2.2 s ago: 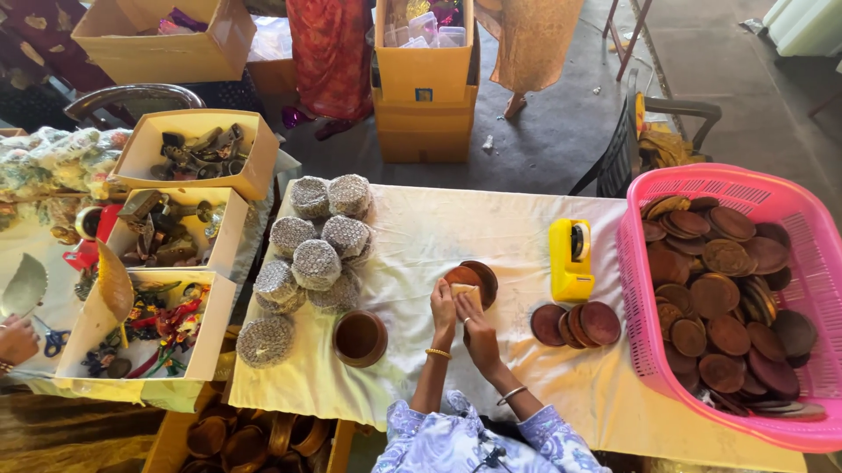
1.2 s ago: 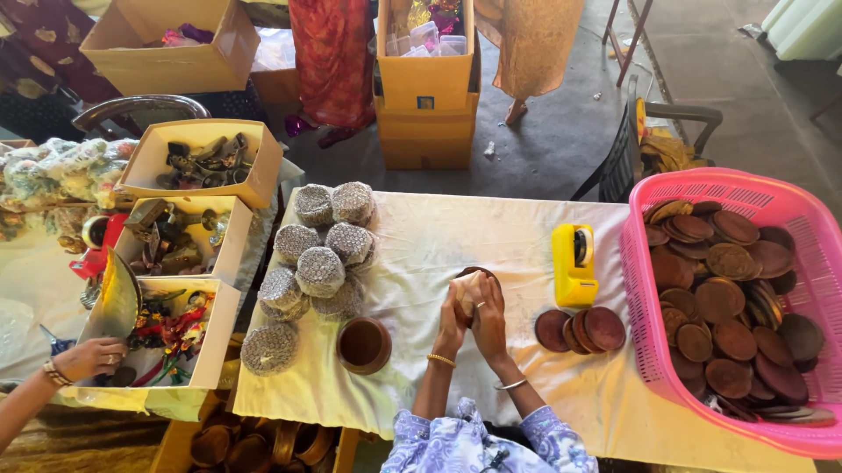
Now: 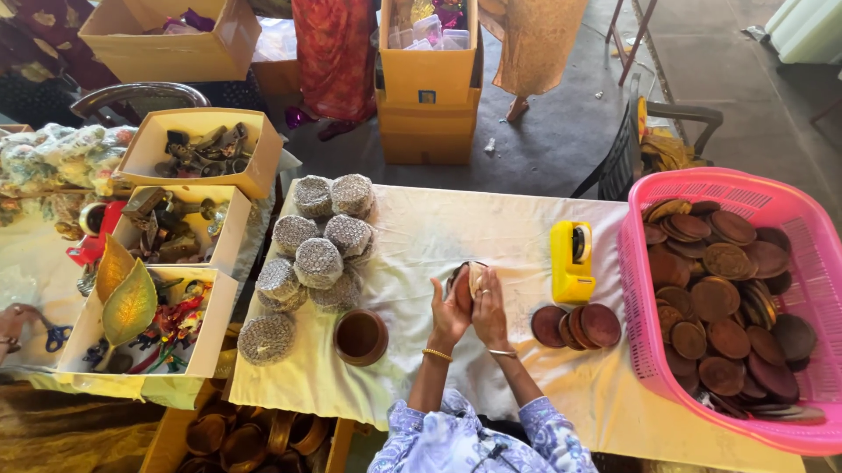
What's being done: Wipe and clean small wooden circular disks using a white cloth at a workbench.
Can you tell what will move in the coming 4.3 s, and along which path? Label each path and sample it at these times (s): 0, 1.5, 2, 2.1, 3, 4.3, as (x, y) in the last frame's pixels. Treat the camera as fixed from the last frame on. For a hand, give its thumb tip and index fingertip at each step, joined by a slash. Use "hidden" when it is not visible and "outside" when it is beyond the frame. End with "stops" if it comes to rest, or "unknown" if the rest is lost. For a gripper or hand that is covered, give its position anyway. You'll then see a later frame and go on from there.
white wiping cloth: (476, 276) hidden (471, 299) (463, 288) (479, 295) (488, 288)
round wooden disk: (463, 289) (478, 298) (471, 301) (478, 297) (490, 300) (487, 299)
left hand: (430, 278)/(468, 267) (470, 289)/(477, 282) (452, 288)/(472, 286) (447, 284)/(473, 283) (454, 283)/(469, 307) (486, 309)/(490, 295)
right hand: (478, 290)/(487, 268) (480, 308)/(493, 324) (487, 300)/(487, 287) (462, 314)/(465, 291) (478, 311)/(474, 287) (485, 297)/(485, 282)

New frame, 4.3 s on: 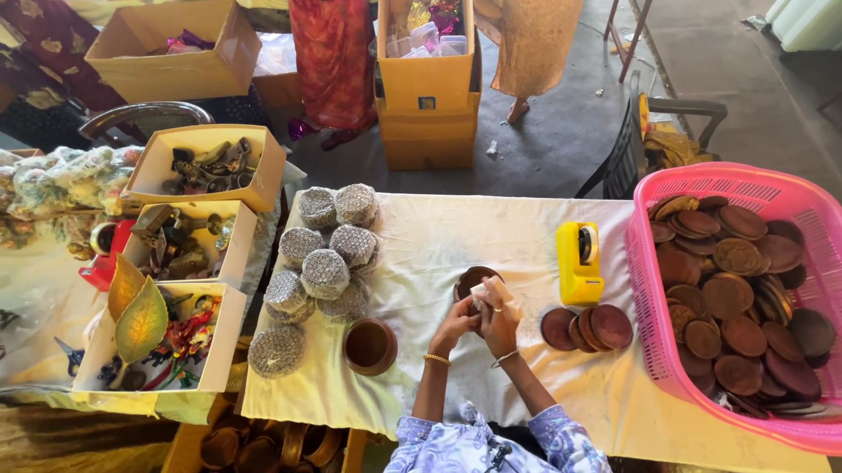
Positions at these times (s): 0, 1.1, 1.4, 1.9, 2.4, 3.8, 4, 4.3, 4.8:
white wiping cloth: (484, 292) (502, 303) (501, 302) (496, 301) (491, 300) hidden hidden hidden (473, 322)
round wooden disk: (484, 302) (487, 317) (484, 322) (501, 308) (488, 308) (504, 326) (489, 326) (496, 306) (469, 307)
left hand: (484, 313)/(488, 298) (490, 321)/(492, 308) (488, 319)/(492, 308) (501, 308)/(497, 300) (484, 317)/(478, 311) (503, 328)/(496, 320) (491, 332)/(487, 325) (496, 303)/(498, 297) (450, 289)/(467, 293)
right hand: (482, 301)/(481, 285) (513, 296)/(500, 305) (499, 300)/(491, 304) (518, 298)/(504, 300) (509, 292)/(491, 303) (525, 293)/(518, 299) (497, 303)/(495, 308) (531, 296)/(510, 297) (470, 317)/(483, 299)

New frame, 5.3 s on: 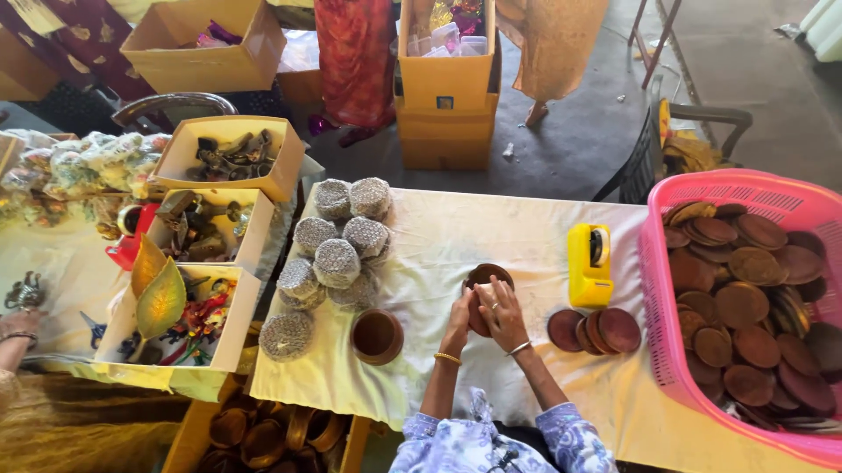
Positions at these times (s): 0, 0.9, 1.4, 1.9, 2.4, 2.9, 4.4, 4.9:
white wiping cloth: (483, 294) (490, 287) (494, 283) (515, 287) hidden hidden (509, 286) (530, 344)
round wooden disk: (483, 313) (484, 294) (521, 297) (510, 326) (487, 315) (521, 295) (496, 335) (507, 295)
left hand: (466, 287)/(481, 287) (450, 281)/(491, 277) (468, 280)/(487, 305) (514, 299)/(504, 315) (475, 277)/(493, 289) (507, 283)/(513, 284) (500, 311)/(505, 315) (508, 298)/(521, 294)
right hand: (479, 309)/(477, 286) (495, 297)/(496, 272) (488, 294)/(490, 271) (517, 283)/(517, 285) (486, 299)/(491, 273) (548, 296)/(523, 295) (503, 295)/(502, 288) (525, 326)/(532, 330)

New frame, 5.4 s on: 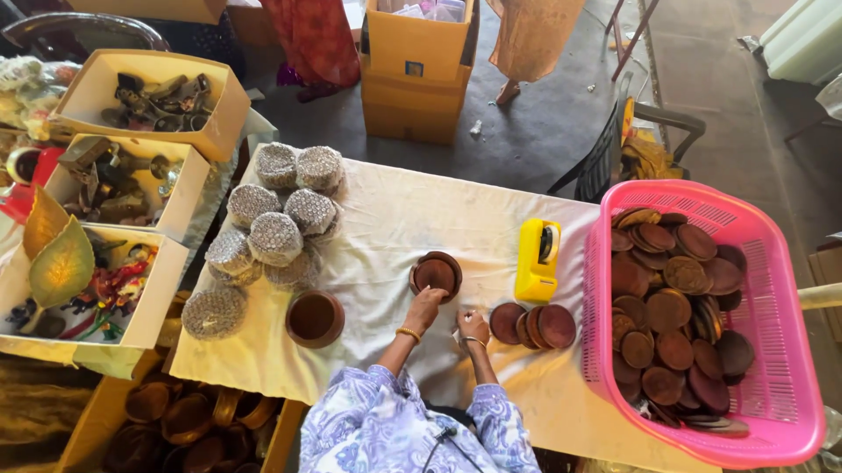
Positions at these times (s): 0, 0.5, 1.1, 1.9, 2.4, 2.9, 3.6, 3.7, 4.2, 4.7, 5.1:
white wiping cloth: (460, 332) (517, 307) (535, 319) (424, 278) (445, 287) (436, 275) (454, 281) (445, 276) (417, 275) (425, 274) (422, 269)
round wooden disk: (434, 276) (428, 277) (418, 267) stops
round wooden disk: (556, 326) (556, 326) (547, 313) (459, 306) (439, 323) (418, 292) (428, 284) (427, 293) stops
left hand: (437, 297)/(448, 290) (436, 309)/(436, 281) (426, 303)/(423, 291) (409, 274)/(446, 272) (444, 323)/(450, 312) (416, 283)/(424, 267) (425, 278)/(423, 269) (427, 294)/(423, 281) (425, 288)/(420, 283) stops
right hand: (458, 310)/(464, 314) (511, 302)/(515, 301) (526, 319)/(533, 311) (402, 290)/(421, 257) (452, 282)/(453, 278) (442, 281)/(444, 267) (454, 280)/(460, 270) (446, 280)/(451, 265) (429, 280)/(422, 262) stops

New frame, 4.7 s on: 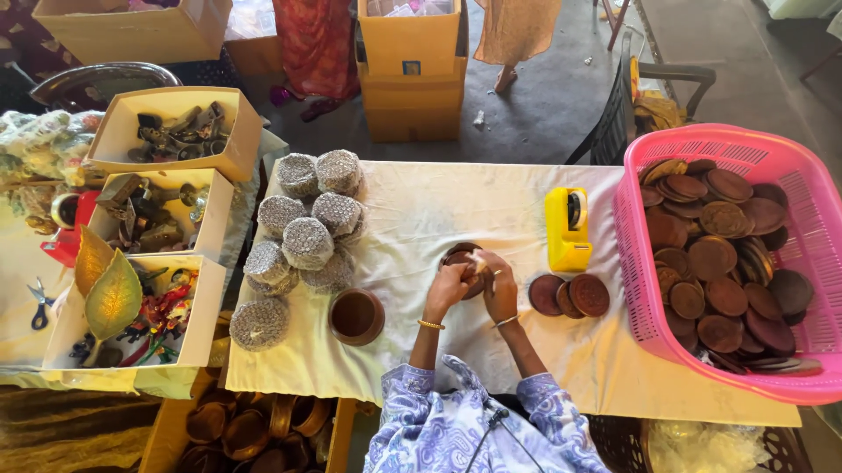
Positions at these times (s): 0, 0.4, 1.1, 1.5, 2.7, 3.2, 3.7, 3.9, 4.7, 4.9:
white wiping cloth: (476, 264) (472, 259) (463, 270) (488, 276) (482, 265) (474, 271) (476, 264) (484, 262) (483, 259) (497, 261)
left hand: (474, 277)/(471, 272) (473, 277)/(467, 274) (467, 283)/(464, 274) (470, 264)/(467, 251) (465, 288)/(460, 284) (459, 288)/(462, 284) (463, 283)/(467, 284) (470, 284)/(476, 272) (476, 280)/(472, 281) (479, 275)/(480, 270)
right hand: (482, 270)/(478, 253) (481, 273)/(475, 256) (471, 273)/(465, 258) (489, 269)/(478, 262) (490, 271)/(485, 255) (479, 276)/(473, 258) (485, 273)/(486, 254) (488, 273)/(486, 260) (484, 274)/(485, 262) (502, 265)/(502, 249)

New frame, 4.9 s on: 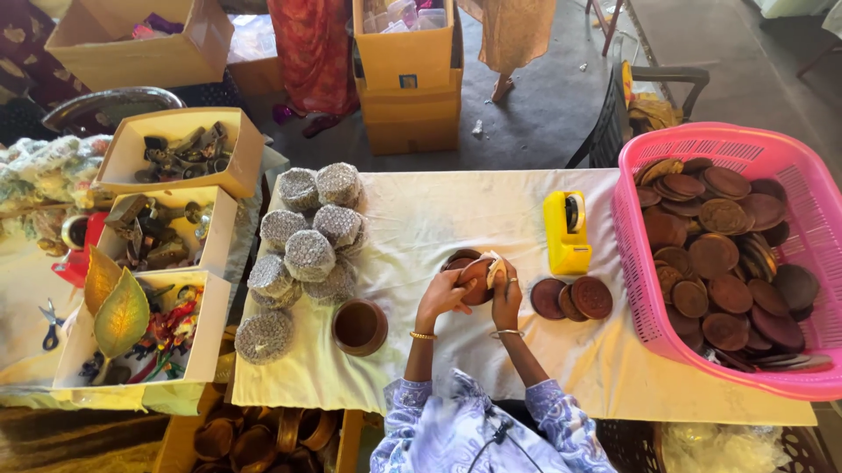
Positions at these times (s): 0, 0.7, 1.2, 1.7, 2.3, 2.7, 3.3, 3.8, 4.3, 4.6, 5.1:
white wiping cloth: (495, 268) (487, 265) (477, 264) (478, 267) (482, 261) (479, 267) (467, 267) stops
round wooden disk: (476, 282) (475, 282) (471, 284) (468, 279) (467, 275) (466, 265) (455, 257) (464, 261) stops
left hand: (476, 282)/(477, 278) (464, 262)/(472, 272) (464, 261)/(469, 277) (457, 259)/(460, 266) (453, 256)/(461, 274) (448, 254)/(458, 268) (432, 254)/(442, 255) (442, 256)/(451, 265) (445, 256)/(452, 261) (443, 256)/(449, 258) (438, 254)/(444, 264)
right hand: (500, 272)/(499, 256) (491, 275)/(489, 261) (480, 282)/(472, 260) (490, 291)/(477, 265) (484, 273)/(481, 257) (481, 289)/(477, 265) (466, 295)/(456, 275) (464, 298)/(455, 275) (468, 299)/(459, 273) (459, 298)/(457, 272) (457, 294)/(453, 269)

